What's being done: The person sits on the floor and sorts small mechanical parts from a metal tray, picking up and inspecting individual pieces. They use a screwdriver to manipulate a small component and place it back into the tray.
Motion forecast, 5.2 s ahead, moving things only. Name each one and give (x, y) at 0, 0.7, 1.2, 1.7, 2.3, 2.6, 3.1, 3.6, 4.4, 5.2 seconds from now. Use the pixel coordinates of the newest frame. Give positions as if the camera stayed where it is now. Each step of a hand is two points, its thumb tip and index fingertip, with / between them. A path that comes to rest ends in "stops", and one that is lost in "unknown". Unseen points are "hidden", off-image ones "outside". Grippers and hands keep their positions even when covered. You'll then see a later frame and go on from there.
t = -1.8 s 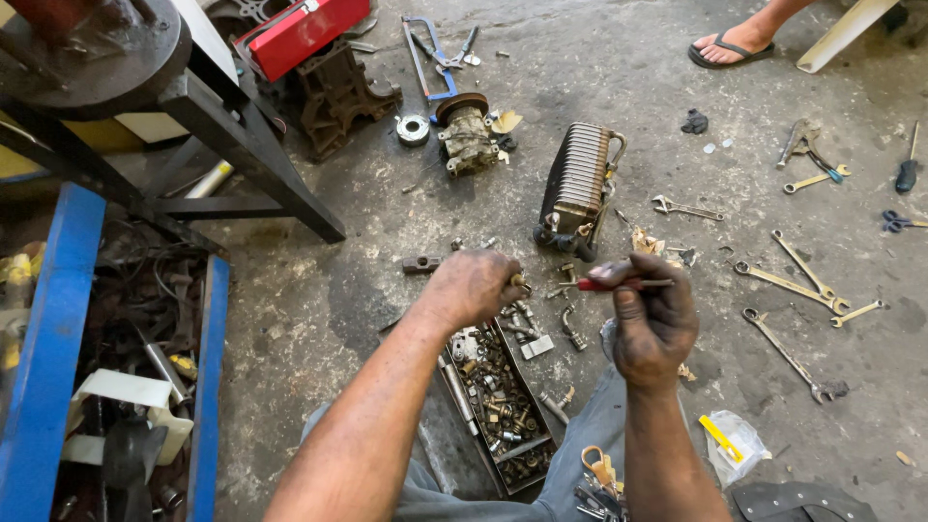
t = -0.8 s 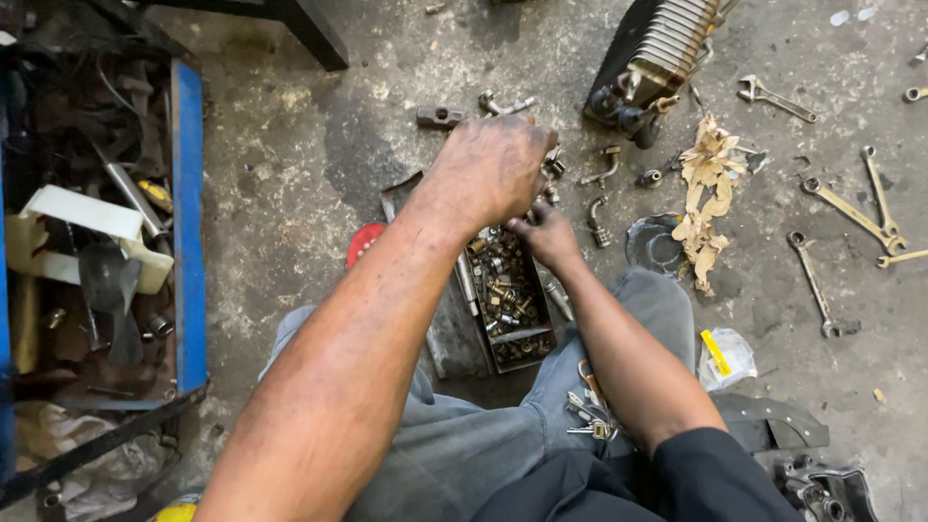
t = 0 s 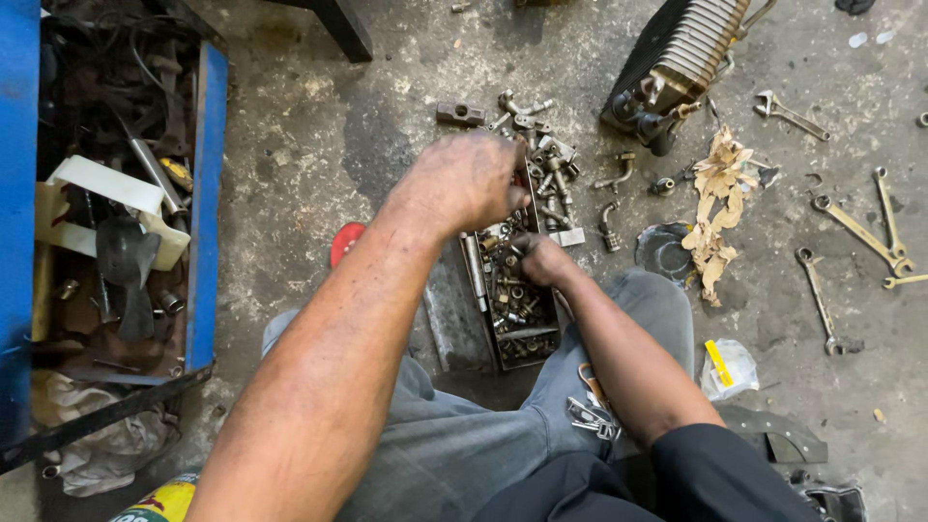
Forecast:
left hand: (522, 205)/(503, 180) (532, 201)/(506, 181) (535, 210)/(505, 191) (518, 216)/(488, 195) (517, 214)/(491, 186) (520, 215)/(487, 191) (503, 217)/(465, 204) (512, 223)/(481, 202) (532, 213)/(497, 196) (518, 222)/(482, 198)
right hand: (513, 274)/(506, 257) (518, 318)/(519, 313) (524, 321)/(523, 318) (533, 312)/(534, 301) (518, 264)/(512, 268) (526, 273)/(516, 260) (512, 263)/(504, 255) (508, 258)/(502, 242) (511, 289)/(512, 287) (510, 288)/(507, 281)

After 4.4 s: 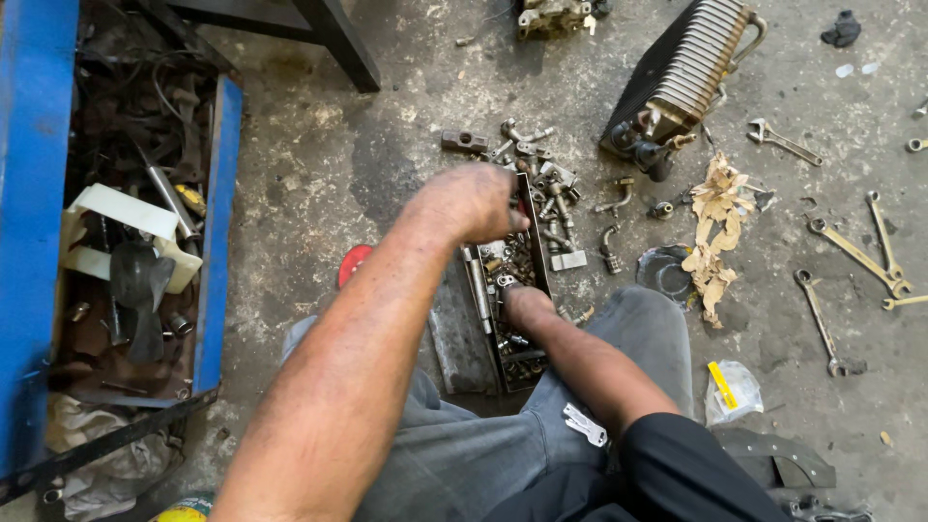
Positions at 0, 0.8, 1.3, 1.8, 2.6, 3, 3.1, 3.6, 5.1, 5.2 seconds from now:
small red-handled screwdriver: hidden hidden hidden hidden hidden hidden hidden (540, 243) (516, 283) (518, 284)
right hand: (513, 307)/(513, 305) (512, 306)/(509, 299) (524, 311)/(518, 305) (512, 289)/(517, 278) (517, 322)/(515, 322) (518, 327)/(518, 324) (514, 326)/(517, 320) (515, 258)/(525, 246) (513, 294)/(511, 290) (515, 302)/(511, 297)

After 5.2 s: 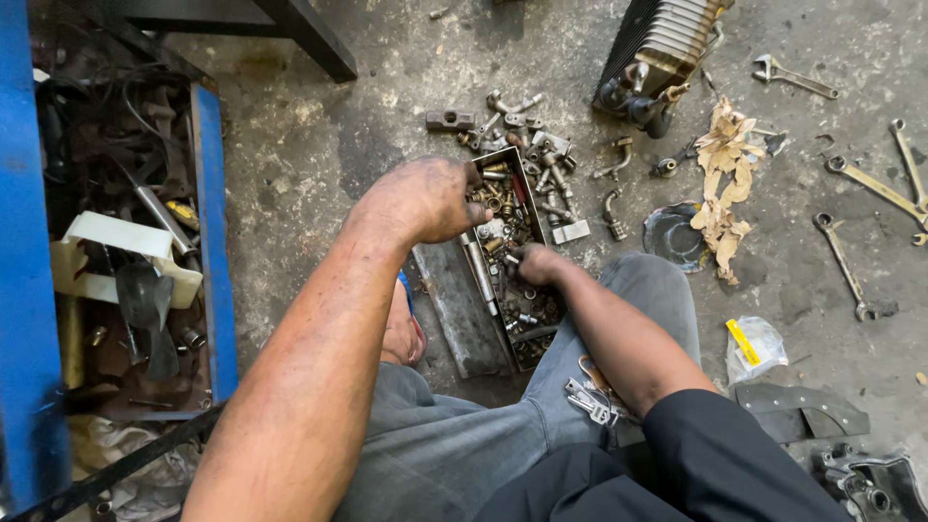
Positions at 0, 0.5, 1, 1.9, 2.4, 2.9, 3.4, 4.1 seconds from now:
left hand: (489, 218)/(467, 186) (513, 226)/(493, 200) (508, 227)/(476, 205) (507, 230)/(479, 207) (503, 222)/(468, 206) (506, 213)/(475, 189) (516, 217)/(492, 181) (498, 223)/(475, 184)
right hand: (515, 280)/(510, 275) (517, 302)/(513, 302) (515, 295)/(507, 287) (515, 304)/(507, 288) (512, 296)/(511, 280) (509, 279)/(500, 262) (519, 252)/(523, 242) (516, 265)/(520, 256)

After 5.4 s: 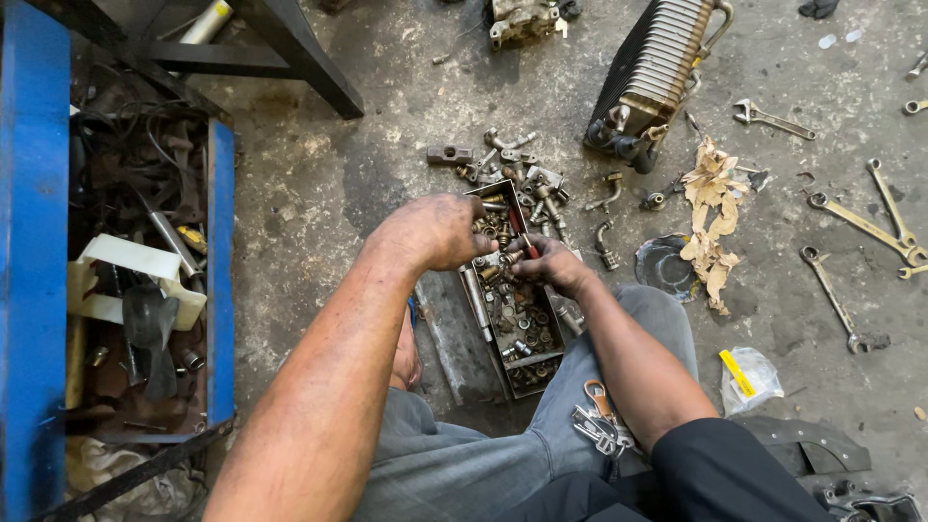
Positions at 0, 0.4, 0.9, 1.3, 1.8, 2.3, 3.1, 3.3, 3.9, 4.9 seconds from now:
left hand: (494, 248)/(468, 227) (497, 252)/(471, 230) (506, 250)/(483, 226) (503, 260)/(478, 233) (488, 260)/(463, 223) (492, 267)/(467, 238) (490, 264)/(466, 238) (483, 269)/(463, 235) (464, 273)/(446, 234) (483, 271)/(462, 227)
right hand: (516, 267)/(512, 253) (514, 270)/(515, 254) (511, 260)/(518, 234) (512, 286)/(506, 274) (504, 257)/(518, 248) (506, 286)/(508, 283) (506, 264)/(501, 251) (496, 270)/(491, 253) (499, 260)/(498, 258) (494, 284)/(492, 272)

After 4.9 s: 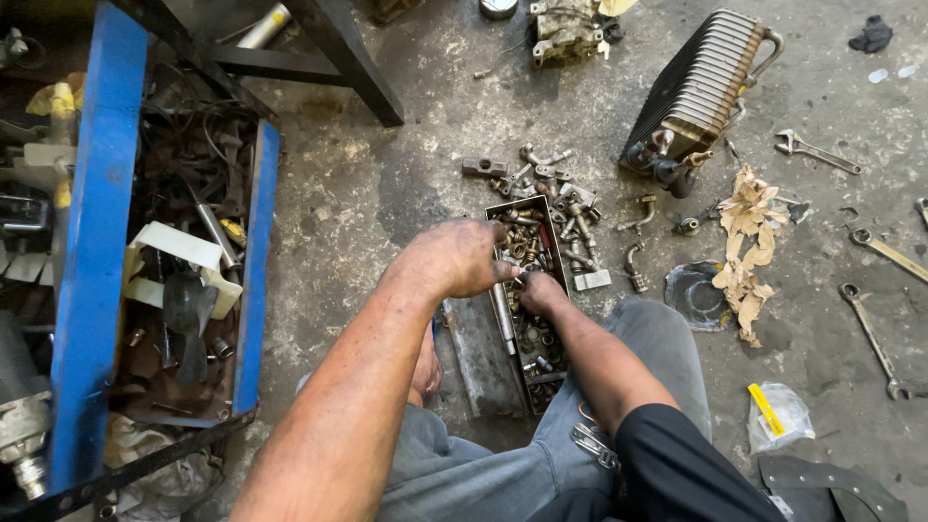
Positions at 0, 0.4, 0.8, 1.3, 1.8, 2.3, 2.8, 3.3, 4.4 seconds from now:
small red-handled screwdriver: hidden (527, 283) hidden hidden hidden hidden hidden hidden (612, 254)
small metal tube fitting: hidden hidden hidden hidden hidden (564, 261) (567, 265) hidden (589, 252)
left hand: (515, 278)/(498, 233) (517, 274)/(498, 238) (526, 273)/(503, 238) (542, 273)/(515, 250) (545, 271)/(519, 245) (555, 265)/(524, 244) (557, 269)/(527, 250) (539, 268)/(519, 236) (544, 316)/(541, 303)
right hand: (519, 295)/(517, 283) (520, 298)/(513, 290) (537, 290)/(546, 287) (531, 322)/(535, 322) (544, 330)/(548, 329) (542, 346)/(548, 345) (541, 338)/(542, 339) (549, 302)/(545, 293) (593, 252)/(588, 250)

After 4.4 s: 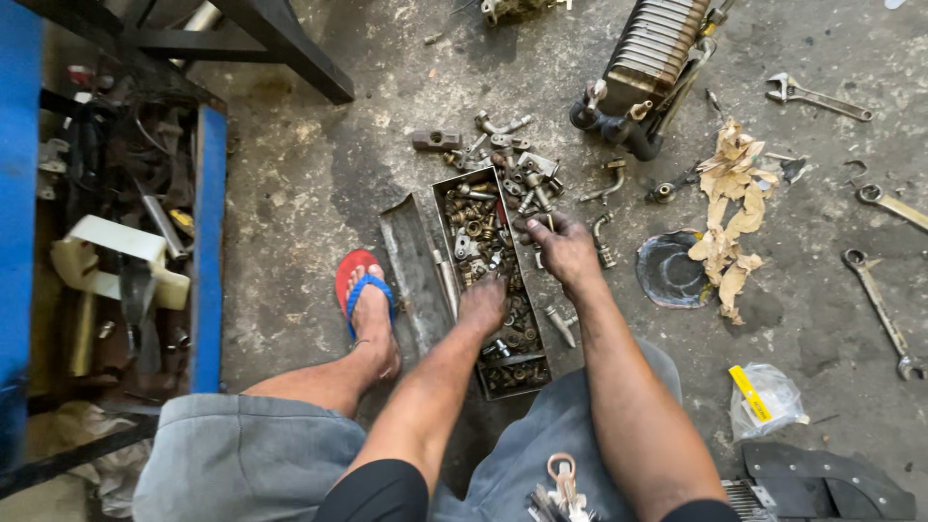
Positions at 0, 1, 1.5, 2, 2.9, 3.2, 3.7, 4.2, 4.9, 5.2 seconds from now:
left hand: (501, 295)/(500, 281) (499, 273)/(497, 262) (504, 286)/(504, 279) (498, 292)/(503, 281) (502, 296)/(507, 277) (512, 265)/(517, 273) (491, 236)/(490, 233) (496, 288)/(499, 285) (510, 266)/(515, 260) (500, 279)/(502, 274)

